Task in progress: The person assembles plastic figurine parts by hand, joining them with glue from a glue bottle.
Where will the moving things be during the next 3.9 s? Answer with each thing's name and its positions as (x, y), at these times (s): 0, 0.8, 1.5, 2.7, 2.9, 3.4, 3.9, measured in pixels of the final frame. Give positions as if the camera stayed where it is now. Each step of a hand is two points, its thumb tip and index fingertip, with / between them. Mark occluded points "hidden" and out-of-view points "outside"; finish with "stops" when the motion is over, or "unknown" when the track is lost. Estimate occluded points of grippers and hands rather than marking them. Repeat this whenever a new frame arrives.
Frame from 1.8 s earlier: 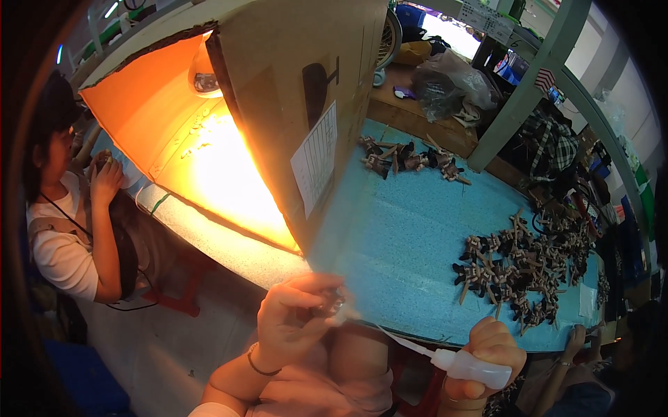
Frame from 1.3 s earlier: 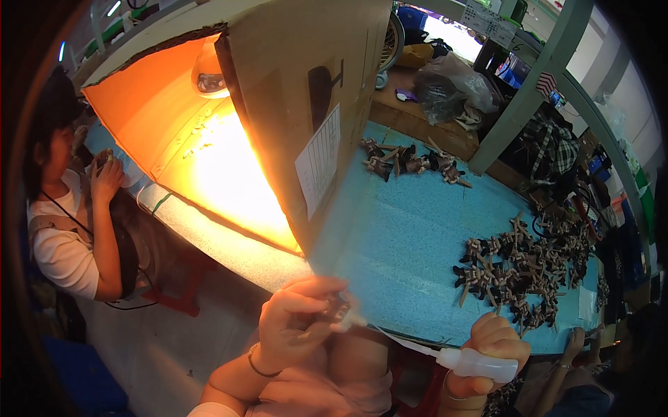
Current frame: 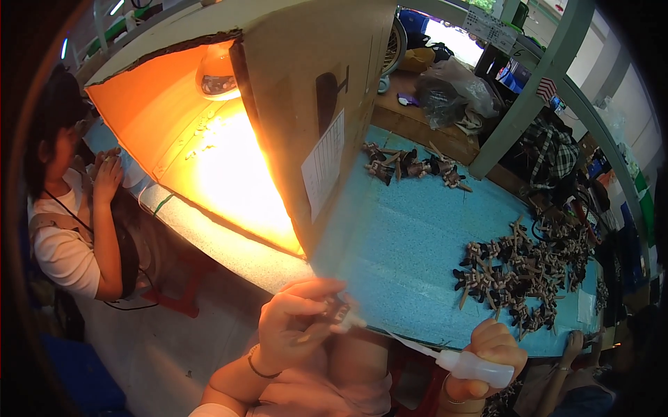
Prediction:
translucent glue bottle: (478, 369) (435, 215) hidden (431, 212) stops
dark plastic figurine: (340, 313) (254, 298) (214, 299) (333, 318) (334, 317) (338, 320) (330, 303)
left hand: (346, 335)/(320, 307) (260, 309)/(245, 296) (212, 306)/(202, 293) (326, 337)/(336, 314) (323, 336)/(336, 314) (328, 337)/(336, 317) (335, 322)/(329, 301)
right hand: (472, 391)/(488, 347) (430, 228)/(442, 223) (286, 192)/(291, 190) (365, 304)/(355, 298) (362, 307)/(353, 300) (360, 318)/(355, 303) (360, 318)/(360, 302)

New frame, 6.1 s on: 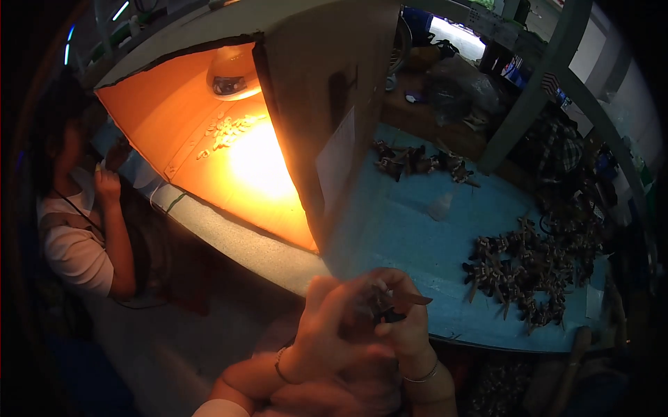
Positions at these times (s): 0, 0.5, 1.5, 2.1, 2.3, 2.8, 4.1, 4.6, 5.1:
dark plastic figurine: (384, 303) (391, 320) (376, 312) (354, 297) (354, 293) (357, 286) (399, 306) hidden hidden
small plastic figurine part: (381, 288) (388, 304) hidden hidden hidden hidden hidden hidden hidden
dark plastic figurine: hidden hidden hidden hidden hidden hidden hidden (407, 160) (404, 252)
left hand: (394, 352)/(365, 277) (395, 355)/(383, 290) (382, 344)/(368, 286) (365, 327)/(351, 274) (364, 325)/(350, 271) (351, 312)/(340, 263) (386, 320)/(394, 281) (396, 167)/(389, 158) (404, 252)/(401, 241)
right hand: (374, 336)/(373, 278) (377, 354)/(388, 289) (369, 344)/(377, 281) (351, 322)/(367, 270) (351, 317)/(366, 267) (356, 304)/(367, 265) (395, 322)/(406, 285) (452, 255)/(471, 227) (440, 209)/(444, 209)

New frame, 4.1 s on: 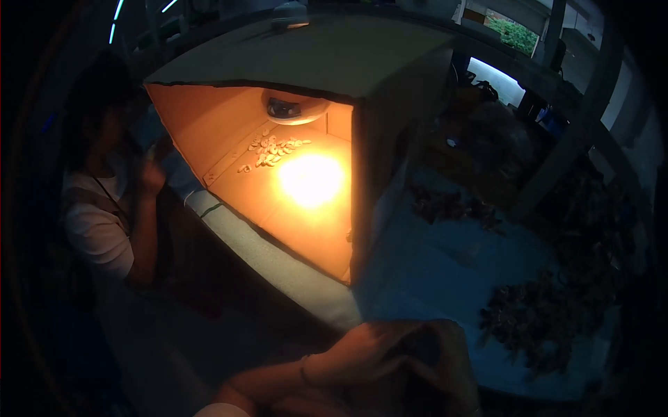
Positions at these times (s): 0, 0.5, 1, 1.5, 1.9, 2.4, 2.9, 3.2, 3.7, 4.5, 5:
translucent glue bottle: (467, 261) (467, 261) (481, 255) (495, 295) (479, 314) (484, 320) (476, 324) (492, 345) (463, 388) (463, 391) (472, 391)
dark plastic figurine: hidden (446, 206) (431, 295) (423, 307) (373, 327) (366, 313) (363, 313) (356, 315) (366, 327) stops
left hand: (405, 357)/(420, 322) (435, 212)/(430, 202) (431, 295)/(430, 284) (418, 313)/(422, 302) (358, 325)/(375, 310) (350, 311)/(372, 301) (353, 322)/(368, 312) (358, 322)/(343, 310) (365, 331)/(348, 326) stops
right hand: (411, 360)/(429, 326) (475, 303)/(497, 279) (470, 257)/(474, 258) (484, 301)/(491, 287) (486, 316)/(481, 302) (512, 317)/(491, 307) (498, 320)/(482, 313) (502, 349)/(493, 333) (444, 413)/(475, 376) outside/(462, 386) outside/(468, 392)

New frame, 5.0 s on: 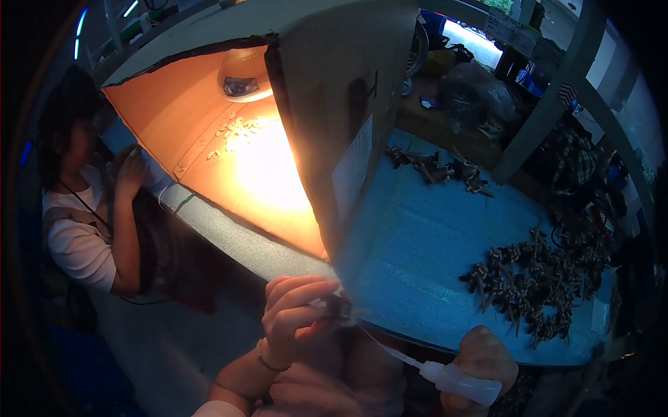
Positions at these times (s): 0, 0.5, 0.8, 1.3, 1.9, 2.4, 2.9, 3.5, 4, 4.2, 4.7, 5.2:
translucent glue bottle: (464, 383) (463, 386) (460, 386) (460, 383) (453, 378) (453, 376) (461, 388) (481, 329) (462, 214) (453, 212) stops
dark plastic figurine: (340, 310) (338, 310) (336, 308) (330, 306) (326, 311) (326, 311) (325, 308) (316, 302) (309, 321) (292, 316) (250, 322) (253, 312)
left hand: (340, 308)/(319, 307) (340, 311)/(315, 308) (343, 320)/(314, 306) (334, 327)/(305, 304) (330, 332)/(305, 309) (329, 334)/(304, 309) (331, 332)/(301, 307) (323, 315)/(298, 298) (314, 328)/(312, 311) (295, 327)/(293, 312) (254, 333)/(246, 317) (256, 325)/(248, 306)
right hand: (446, 414)/(465, 371) (435, 416)/(459, 372) (440, 415)/(464, 366) (439, 410)/(462, 358) (441, 406)/(464, 350) (437, 404)/(463, 348) (444, 409)/(469, 357) (480, 333)/(483, 309) (452, 213)/(463, 209) (453, 224)/(468, 220) (319, 212)/(331, 207) (300, 230)/(304, 230)

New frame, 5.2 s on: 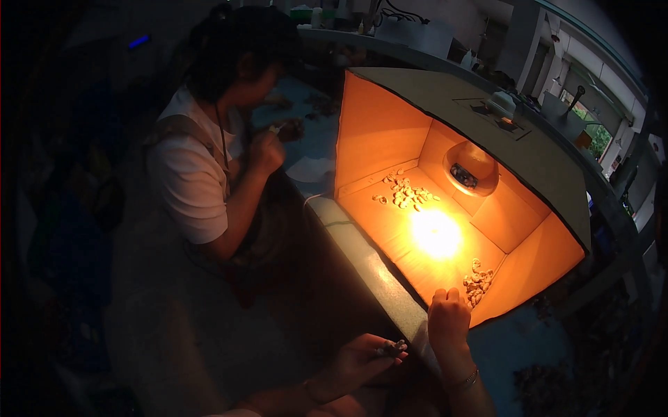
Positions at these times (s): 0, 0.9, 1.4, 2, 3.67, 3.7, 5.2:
dark plastic figurine: (391, 350) (442, 365) (450, 378) (455, 372) (470, 381) stops
small plastic figurine part: hidden (472, 349) (478, 365) (483, 364) (496, 367) (499, 368) (492, 369)
left hand: (387, 361)/(391, 345) (450, 372)/(460, 357) (462, 383)/(470, 369) (472, 381)/(477, 369) (478, 386)/(485, 371) (479, 383)/(485, 370) (479, 397)/(498, 361)
right hand: (436, 300)/(438, 301) (474, 354)/(483, 345) (483, 371)/(492, 361) (489, 375)/(501, 362) (473, 385)/(502, 363) (476, 389)/(502, 365) (487, 392)/(488, 364)

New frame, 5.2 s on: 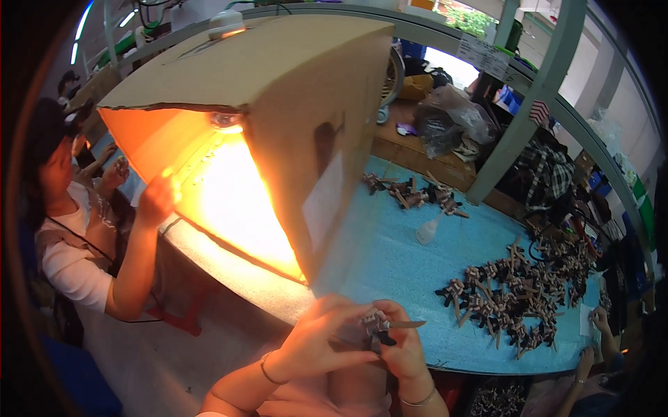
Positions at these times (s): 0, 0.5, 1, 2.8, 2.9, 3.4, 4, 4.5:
translucent glue bottle: (426, 232) (426, 232) (426, 232) (426, 232) (426, 232) (438, 236) (424, 237) (464, 255)
dark plastic figurine: (378, 327) (356, 338) (343, 330) (435, 299) (434, 294) (435, 298) (435, 298) hidden
dark plastic figurine: hidden hidden hidden (382, 186) (377, 185) (373, 230) (371, 277) (345, 305)
left hand: (373, 356)/(371, 306) (356, 362)/(350, 320) (345, 359)/(336, 318) (414, 227)/(413, 206) (408, 202)/(404, 185) (378, 244)/(380, 235) (367, 284)/(367, 263) (344, 310)/(355, 292)
right hand: (380, 348)/(378, 306) (367, 360)/(367, 320) (352, 356)/(356, 314) (429, 307)/(447, 286) (431, 304)/(452, 278) (428, 242)/(439, 231) (411, 251)/(415, 242) (455, 259)/(457, 252)

